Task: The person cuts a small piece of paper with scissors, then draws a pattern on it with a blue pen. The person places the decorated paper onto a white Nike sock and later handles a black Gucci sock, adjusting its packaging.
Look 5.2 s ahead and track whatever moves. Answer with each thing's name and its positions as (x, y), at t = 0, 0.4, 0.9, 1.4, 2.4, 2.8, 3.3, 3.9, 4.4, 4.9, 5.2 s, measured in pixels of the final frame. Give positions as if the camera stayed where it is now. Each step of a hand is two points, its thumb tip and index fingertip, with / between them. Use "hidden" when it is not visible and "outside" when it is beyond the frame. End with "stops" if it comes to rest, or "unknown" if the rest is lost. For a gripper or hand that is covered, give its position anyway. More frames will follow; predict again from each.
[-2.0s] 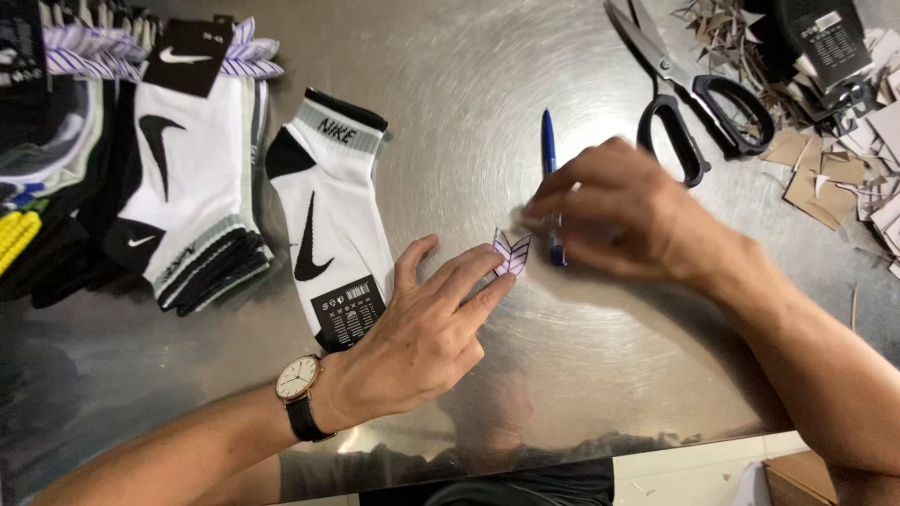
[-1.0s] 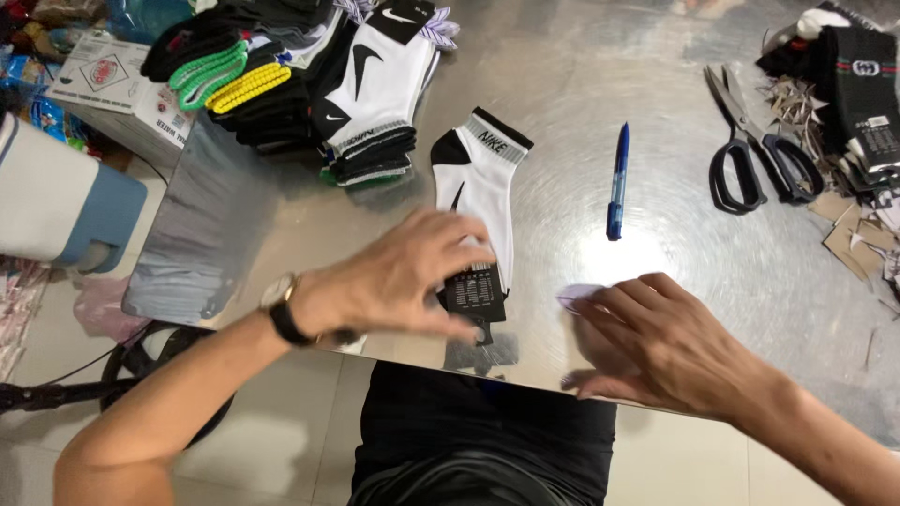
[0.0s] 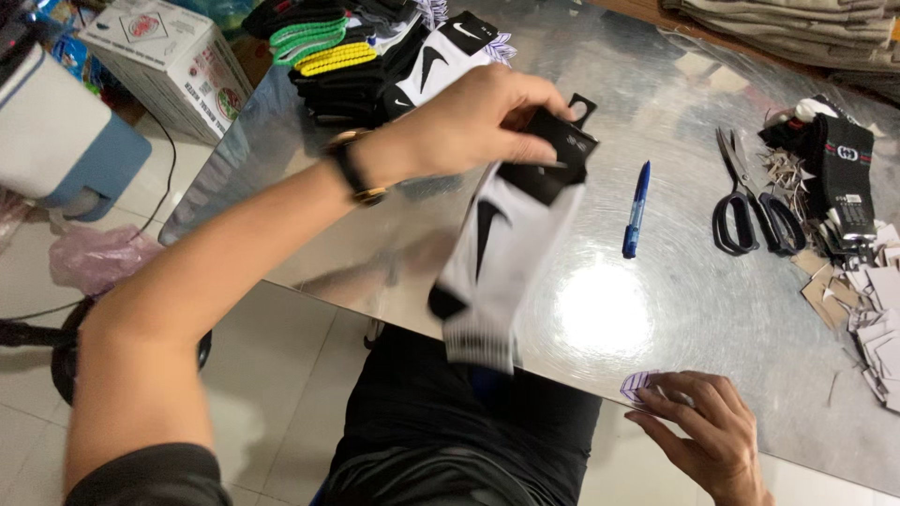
small paper cutout with blue line pattern: (637, 384) (633, 325) (627, 246) (578, 193) (530, 181) (549, 143) (592, 60) (584, 2) stops
white Nike sock: (513, 239) (461, 260) (492, 226) (491, 257) (474, 247) (459, 242) (486, 109) (510, 36) stops
black Gucci sock: (847, 171) (847, 171) (847, 171) (847, 171) (847, 171) (847, 171) (847, 171) (847, 171) (847, 171) (847, 171) outside
left hand: (557, 157)/(572, 112) (493, 210)/(492, 181) (510, 226)/(512, 206) (520, 202)/(512, 203) (496, 187)/(481, 199) (479, 194)/(470, 196) (460, 204)/(457, 191) (417, 125)/(386, 58) (371, 251)/(377, 221) (374, 254)/(383, 226) (376, 246)/(387, 217)
right hand: (629, 416)/(641, 392) (669, 352)/(680, 338) (615, 251)/(635, 210) (589, 186)/(590, 185) (537, 169)/(545, 170) (508, 159)/(509, 136) (585, 15)/outside outside outside (889, 198)/outside outside

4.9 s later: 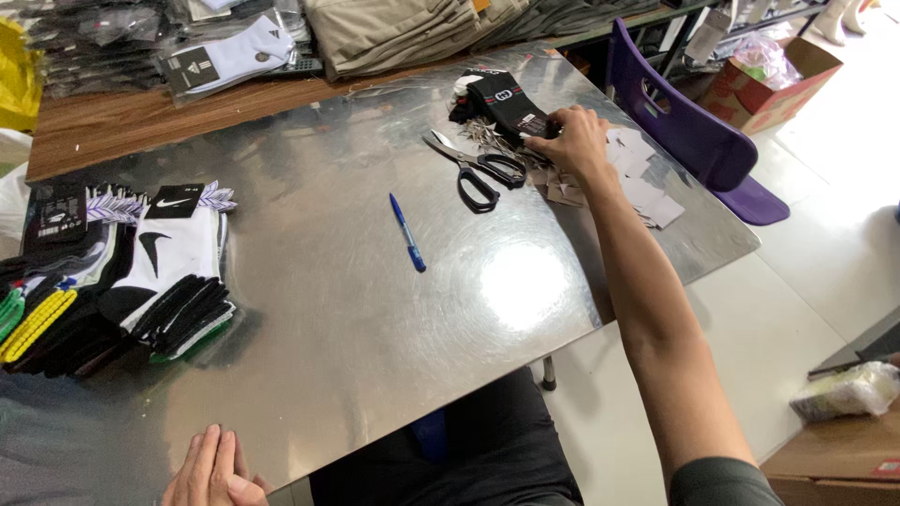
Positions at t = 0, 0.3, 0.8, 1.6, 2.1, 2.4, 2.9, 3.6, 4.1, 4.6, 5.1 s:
black Gucci sock: (509, 105) (507, 87) outside (280, 312) stops
small plain white paper piece: hidden hidden hidden hidden hidden hidden hidden (550, 172) (586, 219) (389, 281) (330, 263)
blue pen: (408, 233) (408, 233) (408, 233) (408, 233) (408, 233) (408, 233) (408, 233) (408, 233) (408, 233) (408, 233) (413, 193)
left hand: (231, 467)/(226, 435) (219, 459)/(215, 426) (240, 399)/(208, 370) (295, 367)/(249, 329) (359, 302)/(323, 248) (346, 303)/(316, 245) (336, 294)/(310, 244) (338, 293)/(315, 247) (334, 302)/(306, 251) (379, 309)/(377, 296) (329, 274)/(336, 271)
right hand: (525, 144)/(545, 128) (532, 93)/(550, 82) outside (391, 124)/(395, 108) (604, 175)/(607, 170) (590, 172)/(605, 151) (583, 142)/(585, 141) (546, 170)/(546, 176) (584, 217)/(580, 226) (415, 294)/(407, 288) (409, 213)/(397, 211)

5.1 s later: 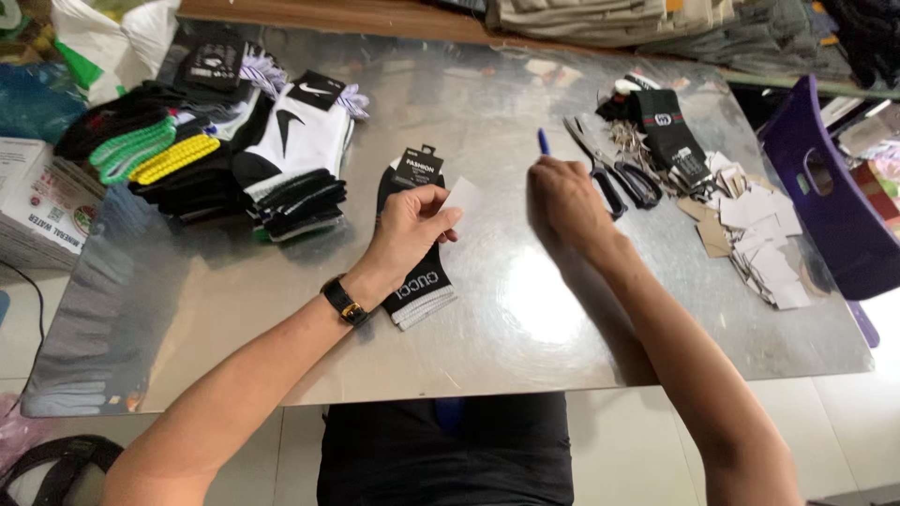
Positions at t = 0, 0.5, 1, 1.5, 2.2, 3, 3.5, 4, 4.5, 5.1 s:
small plain white paper piece: (461, 198) (464, 213) (472, 220) (458, 221) (456, 226) (462, 214) (470, 213) (464, 205) stops
black-handled scissors: (609, 166) (609, 166) (609, 166) (609, 166) (609, 166) (609, 166) (609, 166) (609, 166) (609, 166) (585, 174)
left hand: (458, 208)/(462, 209) (461, 224)/(456, 204) (467, 229)/(465, 206) (452, 231)/(457, 200) (450, 226)/(454, 221) (461, 222)/(459, 196) (459, 207)/(464, 206) (460, 202)/(462, 204) (454, 201)/(460, 208) (454, 198)/(463, 213)
right hand: (544, 181)/(532, 174) (478, 227)/(478, 191) (481, 239)/(477, 213) (470, 234)/(467, 212) (468, 234)/(464, 221) (482, 224)/(476, 219) (478, 221)/(473, 219) (475, 220)/(467, 218) (472, 224)/(470, 227) (601, 210)/(614, 203)

